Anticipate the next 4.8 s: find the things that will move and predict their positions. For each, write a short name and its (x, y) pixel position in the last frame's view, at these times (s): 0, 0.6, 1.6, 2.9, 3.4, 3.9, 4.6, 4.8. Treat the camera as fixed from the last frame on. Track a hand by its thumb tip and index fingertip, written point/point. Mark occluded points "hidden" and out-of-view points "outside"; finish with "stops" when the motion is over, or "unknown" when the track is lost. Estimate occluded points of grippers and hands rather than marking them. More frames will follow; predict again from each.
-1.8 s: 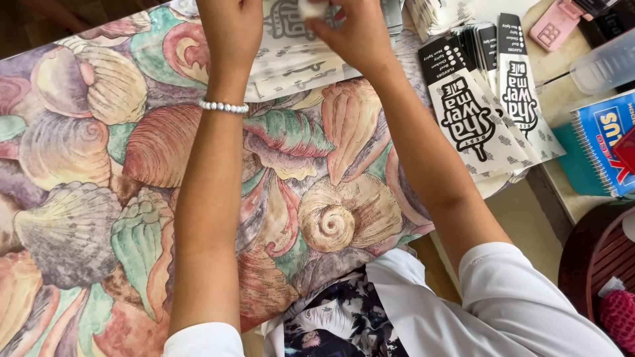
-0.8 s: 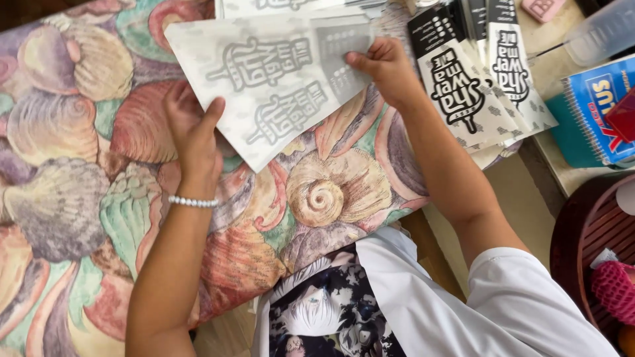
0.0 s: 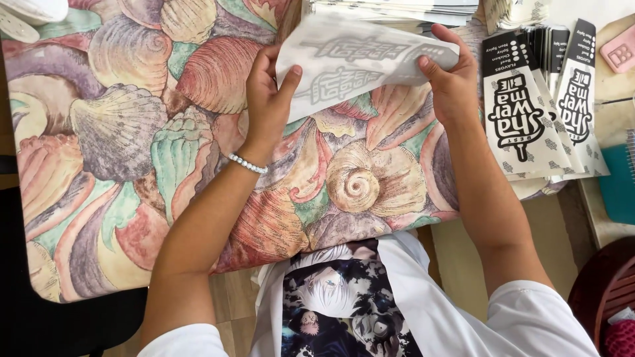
black and white shawarma paper wrapper: (359, 64) (362, 54) (359, 51) (362, 59) (352, 53) (361, 99) (350, 152) (351, 153)
left hand: (300, 67)/(289, 51) (297, 65)/(297, 48) (297, 67)/(297, 53) (297, 71)/(303, 60) (298, 71)/(303, 58) (315, 125)/(303, 99) (299, 107)/(300, 103) (298, 106)/(299, 104)
right hand: (420, 60)/(435, 29) (416, 61)/(434, 27) (415, 58)/(435, 28) (409, 60)/(428, 35) (391, 0)/(400, 16) (392, 44)/(389, 48) (348, 100)/(347, 104) (351, 102)/(344, 102)

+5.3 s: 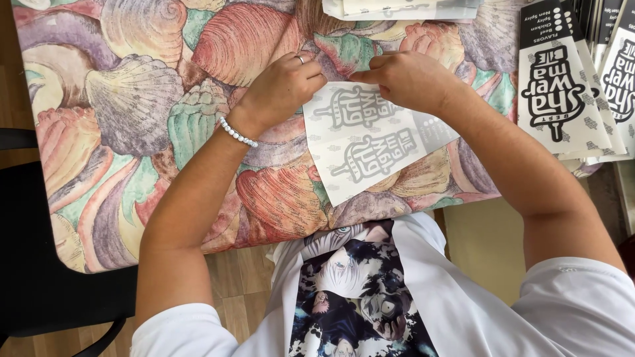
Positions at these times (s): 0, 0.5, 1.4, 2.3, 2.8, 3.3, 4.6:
left hand: (310, 76)/(311, 88) (324, 82)/(315, 93) (314, 91)/(337, 69) (347, 112)/(337, 84) (340, 113)/(338, 90) (343, 113)/(357, 78) (351, 107)/(382, 79)
right hand: (381, 81)/(352, 79) (383, 78)/(347, 81) (377, 81)/(341, 81) (374, 89)/(362, 85) (438, 75)/(408, 79) (429, 80)/(398, 80) (452, 81)/(417, 79)

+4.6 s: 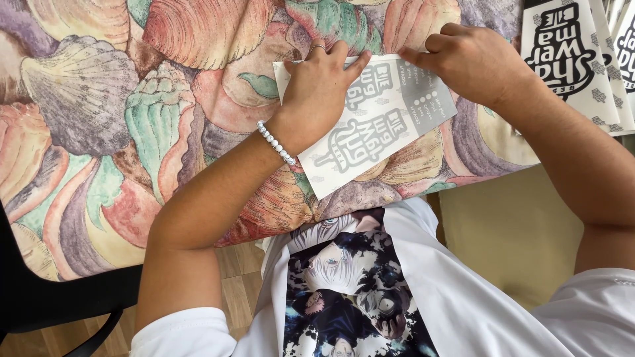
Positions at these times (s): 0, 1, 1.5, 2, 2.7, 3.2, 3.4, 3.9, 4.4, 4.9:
black and white shawarma paper wrapper: (367, 114) (368, 113) (367, 113) (363, 118) (357, 116) (351, 116) (353, 118) (351, 113) (344, 114) (351, 114)
left hand: (332, 88)/(366, 54) (340, 85)/(376, 54) (341, 84)/(376, 54) (333, 91)/(362, 51) (309, 94)/(310, 60) (314, 93)/(315, 60) (318, 95)/(315, 58) (313, 91)/(315, 59) (298, 91)/(296, 60) (306, 84)/(301, 59)
right hand: (445, 53)/(406, 52) (438, 51)/(411, 52) (445, 58)/(432, 55) (396, 66)/(381, 53) (335, 73)/(328, 69) (424, 59)/(411, 70) (347, 81)/(333, 75) (406, 66)/(401, 59) (380, 68)/(372, 67) (317, 75)/(318, 76)

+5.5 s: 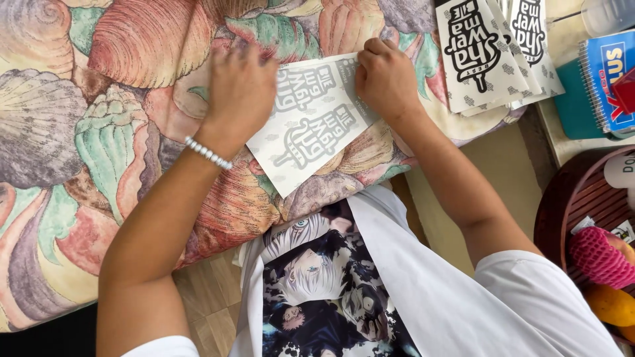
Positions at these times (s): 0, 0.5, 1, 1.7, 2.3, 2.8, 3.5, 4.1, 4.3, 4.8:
black and white shawarma paper wrapper: (308, 117) (309, 117) (350, 37) (339, 93) (330, 85) (338, 98) (332, 100) stops
left hand: (276, 80)/(270, 74) (321, 90)/(306, 69) (303, 37)/(300, 37) (257, 86)/(252, 65) (253, 86)/(254, 80) (270, 137)/(274, 135) (271, 141)/(272, 139) (269, 140)/(269, 139) (268, 139)/(270, 137) (273, 140)/(270, 136)
right hand: (365, 64)/(363, 70) (369, 61)/(358, 56) (380, 33)/(378, 20) (320, 50)/(325, 41) (313, 141)/(310, 134) (314, 148)/(312, 141) (298, 130)/(299, 131) (326, 128)/(325, 129) (333, 127)/(331, 128) (365, 119)/(362, 121)

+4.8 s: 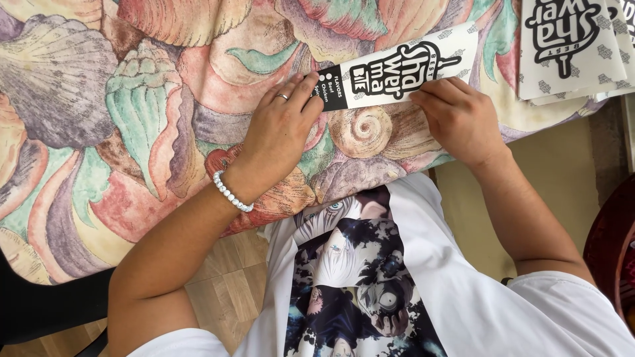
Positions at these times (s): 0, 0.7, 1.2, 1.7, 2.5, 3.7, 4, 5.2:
left hand: (317, 113)/(314, 108) (317, 114)/(316, 106) (315, 114)/(318, 104) (319, 116)/(319, 109) (317, 117)/(323, 105) (322, 120)/(339, 107) (319, 109)/(334, 104) (326, 114)/(351, 87)
right hand: (422, 96)/(417, 98) (435, 95)/(430, 98) (441, 94)/(432, 95) (447, 92)/(439, 92) (355, 66)/(340, 67) (427, 95)/(416, 94) (419, 92)/(411, 92) (420, 48)/(401, 38)

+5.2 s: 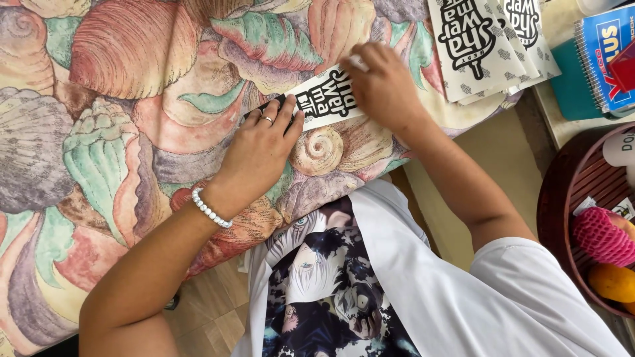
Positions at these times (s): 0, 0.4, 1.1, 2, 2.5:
left hand: (281, 139)/(300, 112) (276, 136)/(289, 107) (281, 137)/(291, 104) (280, 131)/(282, 96) (283, 134)/(283, 111)
right hand: (354, 70)/(337, 65) (377, 67)/(355, 62) (321, 96)/(305, 84) (311, 93)/(303, 88) (381, 90)/(368, 95)

